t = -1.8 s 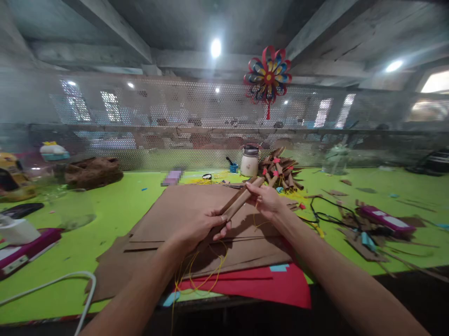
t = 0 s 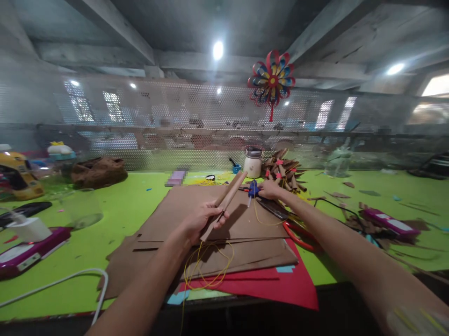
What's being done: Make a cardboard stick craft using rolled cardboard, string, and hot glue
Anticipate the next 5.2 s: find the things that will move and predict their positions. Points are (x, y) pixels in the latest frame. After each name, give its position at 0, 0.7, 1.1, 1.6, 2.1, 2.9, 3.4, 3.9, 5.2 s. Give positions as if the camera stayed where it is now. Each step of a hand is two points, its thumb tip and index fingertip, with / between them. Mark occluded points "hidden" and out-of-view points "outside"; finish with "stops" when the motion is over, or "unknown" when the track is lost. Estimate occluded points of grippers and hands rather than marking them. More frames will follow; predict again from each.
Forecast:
rolled cardboard stick with yellow string: (226, 203) (210, 197) (216, 197) (225, 196) stops
blue hot glue gun: (255, 189) (277, 173) (273, 167) (275, 169) (274, 169) (273, 171) (273, 171) (273, 170) (269, 174)
left hand: (226, 210)/(228, 215) (212, 202)/(215, 202) (220, 204)/(221, 204) (226, 206)/(229, 208) stops
right hand: (260, 194)/(259, 194) (275, 178)/(276, 173) (272, 171)/(266, 176) (275, 173)/(271, 181) (274, 174)/(270, 186) (273, 177)/(271, 190) (273, 176)/(272, 189) (273, 176)/(271, 189) (270, 180)/(268, 193)

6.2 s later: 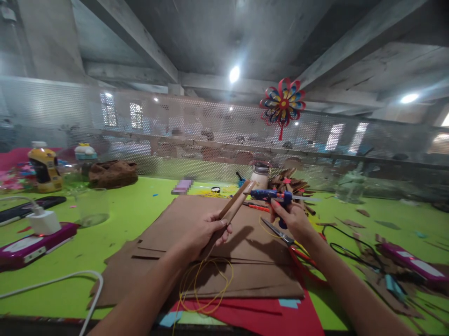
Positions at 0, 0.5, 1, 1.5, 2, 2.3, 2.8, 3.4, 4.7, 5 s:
right hand: (274, 203)/(273, 220) (275, 202)/(275, 218) (275, 202)/(279, 218) (276, 204)/(278, 219) (277, 202)/(280, 217) (276, 203)/(276, 215) (274, 204)/(275, 217) (275, 203)/(277, 216) (268, 209)/(271, 224) (267, 210)/(270, 224)

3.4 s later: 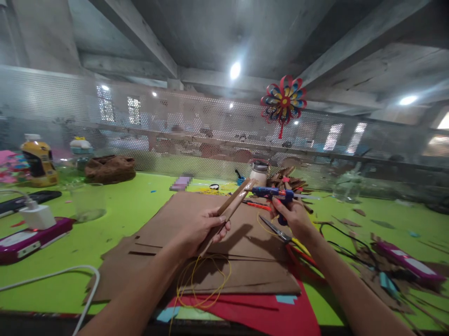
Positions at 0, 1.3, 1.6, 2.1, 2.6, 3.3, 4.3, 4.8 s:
blue hot glue gun: (274, 194) (268, 198) (267, 200) (267, 199) (269, 198) (265, 202) (267, 200) (268, 199)
right hand: (274, 201)/(275, 214) (267, 207)/(270, 221) (266, 207)/(269, 222) (266, 208)/(270, 222) (266, 208)/(271, 221) (263, 211)/(262, 218) (265, 209)/(270, 219) (267, 208)/(268, 218)

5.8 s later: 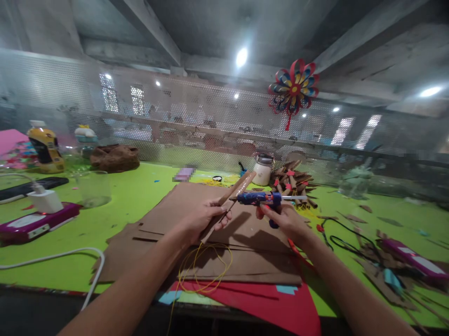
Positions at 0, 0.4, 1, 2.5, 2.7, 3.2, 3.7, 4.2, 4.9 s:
blue hot glue gun: (262, 199) (265, 196) (261, 200) (258, 203) (259, 202) (260, 201) (260, 200) (262, 199) (269, 192)
right hand: (262, 207)/(261, 217) (264, 204)/(264, 215) (260, 210)/(261, 219) (258, 211)/(261, 221) (258, 212)/(264, 221) (261, 211)/(266, 221) (261, 208)/(262, 221) (263, 208)/(263, 220) (269, 199)/(270, 209)

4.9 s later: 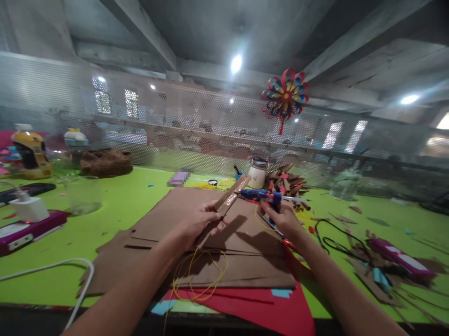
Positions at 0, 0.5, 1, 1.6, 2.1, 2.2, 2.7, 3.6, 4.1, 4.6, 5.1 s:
rolled cardboard stick with yellow string: (226, 204) (229, 203) (230, 203) (222, 199) (227, 203) (232, 203) (234, 205) (239, 209) (240, 215) (241, 214) (242, 212)
blue hot glue gun: (263, 196) (283, 185) (280, 186) (255, 212) (252, 223) stops
left hand: (223, 217)/(231, 208) (225, 219)/(232, 207) (226, 218)/(232, 206) (220, 213)/(226, 194) (223, 216)/(231, 198) (224, 217)/(233, 199) (224, 221)/(232, 200) (228, 223)/(238, 205) (233, 228)/(243, 213) stops
right hand: (263, 203)/(265, 213) (279, 191)/(276, 200) (275, 193)/(272, 200) (254, 219)/(251, 207) (256, 203)/(249, 203) (258, 195)/(250, 191) (262, 184)/(260, 181) (271, 187)/(270, 183) (263, 186)/(265, 189) (262, 196)/(266, 185) (252, 198)/(262, 193)

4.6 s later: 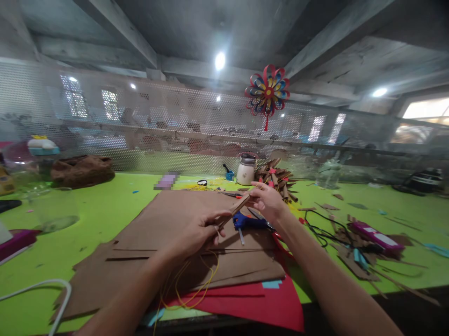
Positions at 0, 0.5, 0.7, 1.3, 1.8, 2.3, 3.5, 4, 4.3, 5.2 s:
rolled cardboard stick with yellow string: (229, 214) (230, 212) (232, 210) (231, 212) (231, 212) (232, 214) (210, 227) (206, 233) (205, 240) (207, 236)
left hand: (222, 231)/(231, 214) (221, 232)/(232, 215) (223, 230)/(230, 212) (221, 229)/(232, 208) (222, 232)/(232, 211) (220, 234)/(230, 210) (216, 224)/(218, 199) (214, 229)/(221, 202) (217, 232)/(225, 207) (215, 230)/(223, 206)
right hand: (249, 193)/(253, 183) (239, 196)/(249, 191) (239, 196)/(249, 190) (237, 202)/(247, 188) (249, 193)/(257, 179) (255, 193)/(256, 187) (230, 220)/(219, 202) (230, 225)/(214, 209) (229, 228)/(210, 215) (231, 223)/(217, 205)

